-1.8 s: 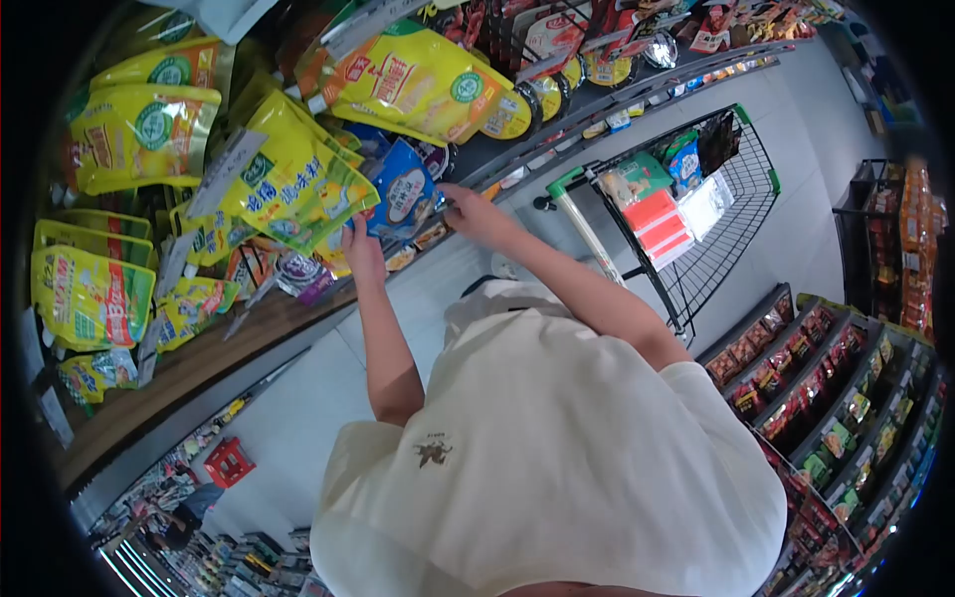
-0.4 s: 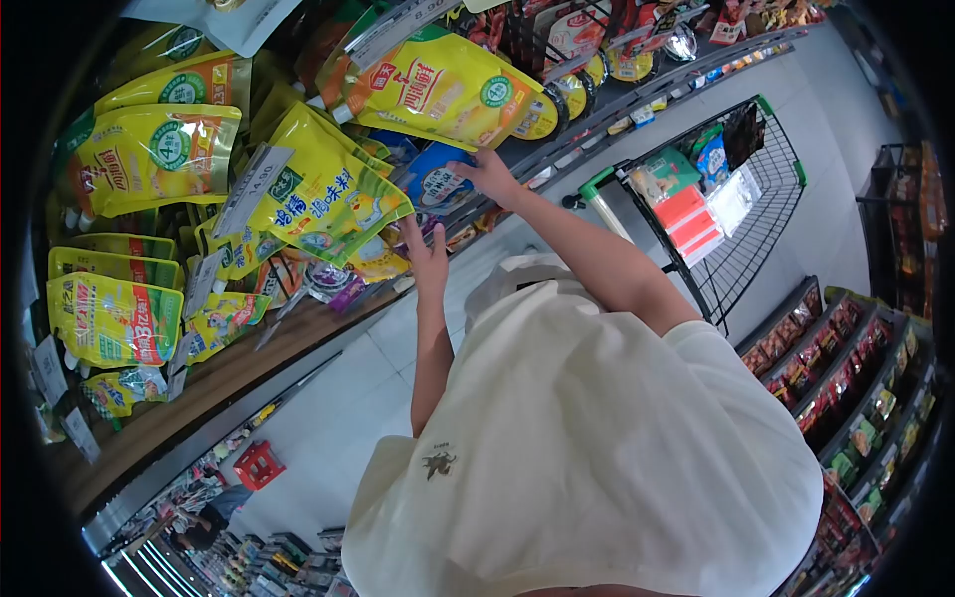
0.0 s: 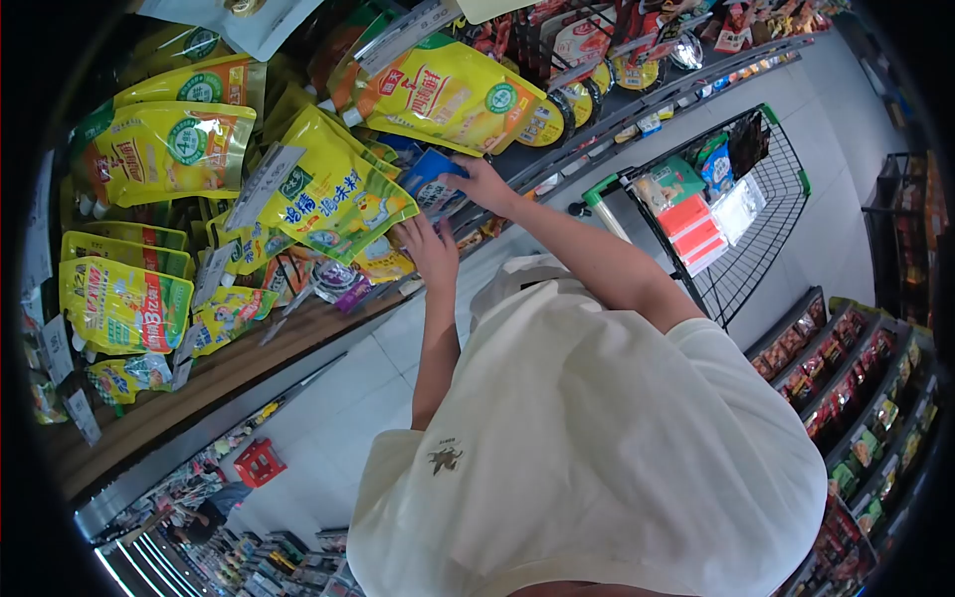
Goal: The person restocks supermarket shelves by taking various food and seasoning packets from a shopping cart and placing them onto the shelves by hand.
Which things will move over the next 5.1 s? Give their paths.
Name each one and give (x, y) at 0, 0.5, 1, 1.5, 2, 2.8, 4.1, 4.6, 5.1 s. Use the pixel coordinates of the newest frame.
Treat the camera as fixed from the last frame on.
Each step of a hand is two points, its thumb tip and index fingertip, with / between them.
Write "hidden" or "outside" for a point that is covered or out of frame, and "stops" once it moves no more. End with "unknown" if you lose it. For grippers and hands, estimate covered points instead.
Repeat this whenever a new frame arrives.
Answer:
blue soup mix packet: (433, 182) (426, 176) (423, 169) (410, 167) stops
left hand: (445, 220)/(411, 202) (435, 209)/(402, 196) (431, 199)/(404, 191) (425, 189)/(405, 182) (416, 181)/(403, 173) (416, 192)/(398, 193) (585, 179)/(584, 163) (654, 185)/(645, 183) (657, 191)/(650, 190)
right hand: (441, 181)/(439, 164) (433, 176)/(436, 160) (440, 173)/(443, 161) (514, 184)/(513, 172) (541, 201)/(541, 197) (546, 203)/(538, 193) (698, 241)/(695, 233) (707, 232)/(704, 239) (710, 170)/(714, 181)

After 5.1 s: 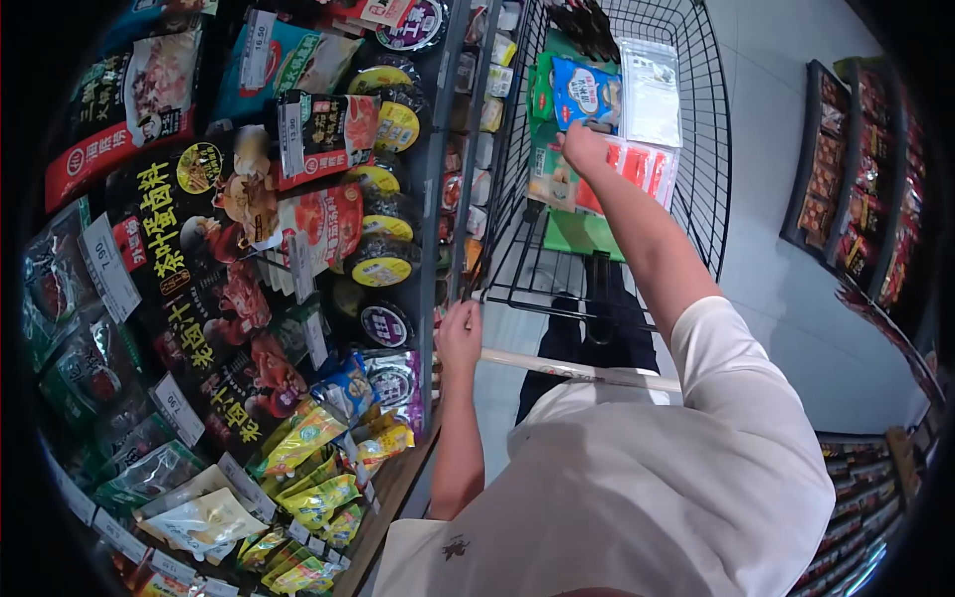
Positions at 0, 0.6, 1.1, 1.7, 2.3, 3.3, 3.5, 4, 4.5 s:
blue soup mix packet: (586, 94) (597, 89) (509, 332) (422, 387) (422, 402) (379, 408) (372, 412) stops
left hand: (477, 308)/(474, 304) (478, 314)/(475, 311) (509, 372)/(467, 341) (415, 430)/(423, 413) (391, 433)/(392, 420) (365, 434)/(365, 427) (359, 441)/(358, 430) (361, 441)/(360, 433) (355, 436)/(352, 423)
right hand: (556, 134)/(576, 134) (600, 130)/(601, 134) (512, 392)/(516, 383) (413, 484)/(405, 474) (426, 433)/(434, 412) (393, 418)/(375, 391) (381, 417)/(364, 386) (380, 412)/(364, 392) (368, 415)/(358, 397)

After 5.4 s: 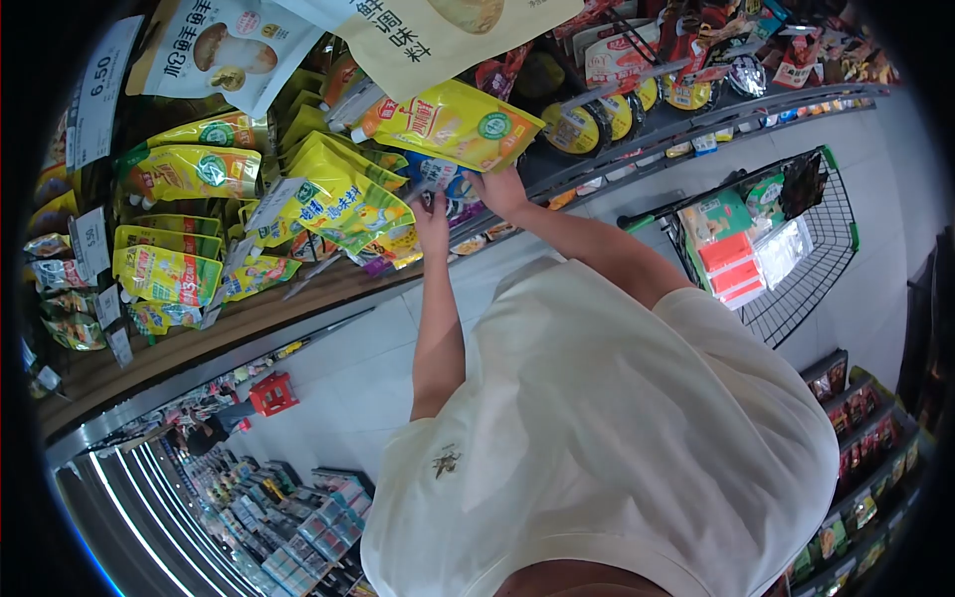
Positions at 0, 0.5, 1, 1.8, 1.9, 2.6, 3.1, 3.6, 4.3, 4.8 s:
green soup mix packet: (767, 197) (767, 197) (767, 197) (767, 197) (767, 197) (767, 197) (767, 197) (768, 200) (817, 236) (748, 197)
left hand: (441, 192)/(427, 185) (441, 189)/(414, 174) (436, 185)/(416, 164) (591, 249)/(593, 217) (606, 256)/(610, 226) (702, 254)/(704, 236) (771, 223)/(768, 210) (761, 205)/(754, 193) (811, 234)/(812, 235) (727, 167)/(744, 180)
right hand: (467, 174)/(469, 158) (472, 171)/(477, 151) (558, 174)/(557, 155) (673, 311)/(688, 300) (673, 313)/(692, 299) (742, 323)/(748, 315) (740, 334)/(744, 328) (743, 334)/(748, 328) (740, 329)/(744, 323) (740, 325)/(744, 318)

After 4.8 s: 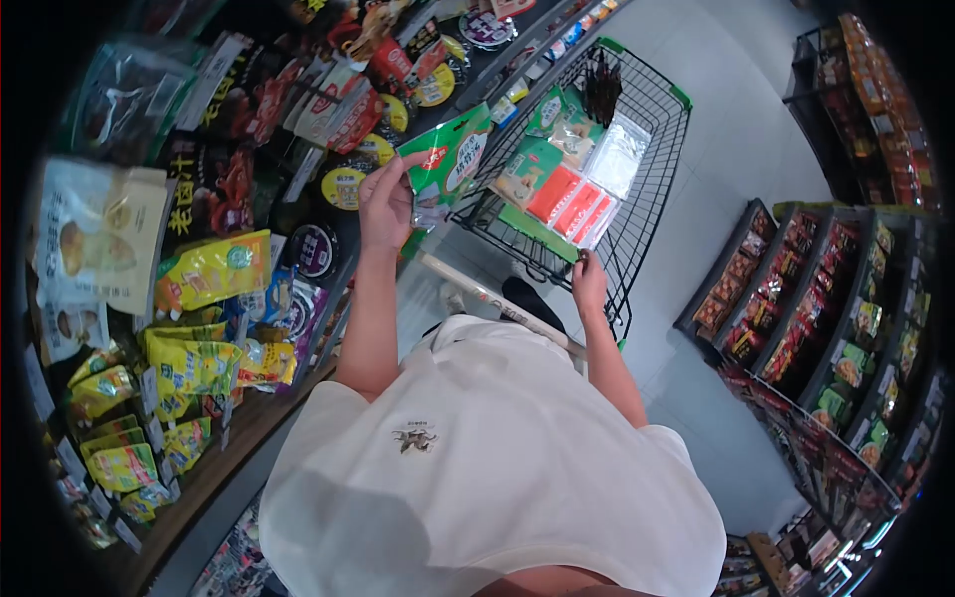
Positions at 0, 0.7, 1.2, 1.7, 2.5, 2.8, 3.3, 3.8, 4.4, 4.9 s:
green soup mix packet: (449, 161) (367, 253) (350, 297) (361, 319) (360, 316) (367, 299) (328, 272) (329, 248) (323, 249) (317, 245)
left hand: (390, 161)/(420, 156) (280, 291)/(295, 275) (292, 332)/(284, 309) (309, 338)/(315, 326) (312, 317)/(315, 306) (325, 293)/(326, 286) (291, 274)/(292, 269) (298, 260)/(294, 250) (269, 262)/(272, 249) (256, 259)/(264, 242)
right hand: (581, 260)/(584, 251) (426, 266)/(420, 250) (398, 312)/(396, 301) (398, 339)/(400, 325) (397, 338)/(401, 327) (406, 325)/(414, 313) (366, 286)/(365, 262) (354, 258)/(353, 237) (308, 227)/(311, 215) (300, 218)/(301, 221)

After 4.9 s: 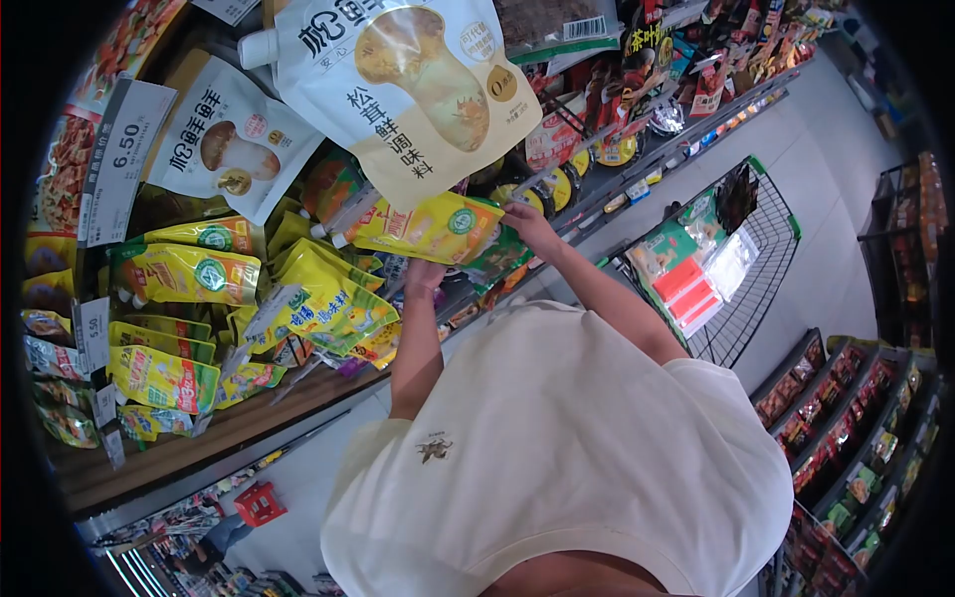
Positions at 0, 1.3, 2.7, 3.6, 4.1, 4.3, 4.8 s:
green soup mix packet: (494, 248) (501, 244) hidden (466, 197) stops
left hand: (425, 232)/(436, 219) (435, 235)/(441, 220) (448, 245)/(462, 237) (465, 216)/(480, 206) (669, 228)/(667, 233) (693, 235)/(685, 235) (699, 224)/(692, 215)
right hand: (500, 215)/(496, 218) (507, 217)/(503, 220) (646, 282)/(646, 271) (684, 347)/(695, 335) (701, 343)/(705, 336) (705, 349)/(710, 342) (716, 371)/(724, 362)

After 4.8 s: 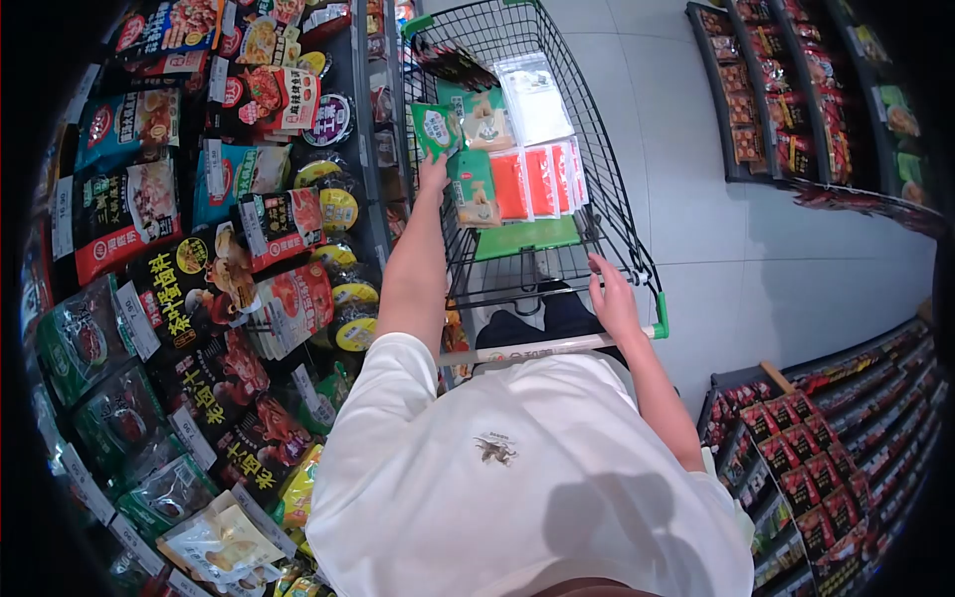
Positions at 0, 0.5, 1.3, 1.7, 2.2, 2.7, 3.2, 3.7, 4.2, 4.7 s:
green soup mix packet: (436, 128) (463, 165) (406, 292) (352, 358) (314, 369) (358, 417) (376, 418) stops
left hand: (443, 154)/(436, 150) (434, 187)/(453, 169) (336, 329)/(323, 293) (368, 393)/(320, 357) (309, 415)/(311, 383) (349, 438)/(353, 422) (367, 436)/(366, 426) (358, 438)/(356, 426) stops
right hand: (595, 277)/(594, 257) (538, 240)/(556, 193) (445, 331)/(438, 300) (386, 392)/(363, 364) (381, 404)/(349, 385) (371, 420)/(342, 390) (390, 424)/(361, 419) (380, 428)/(347, 427) stops

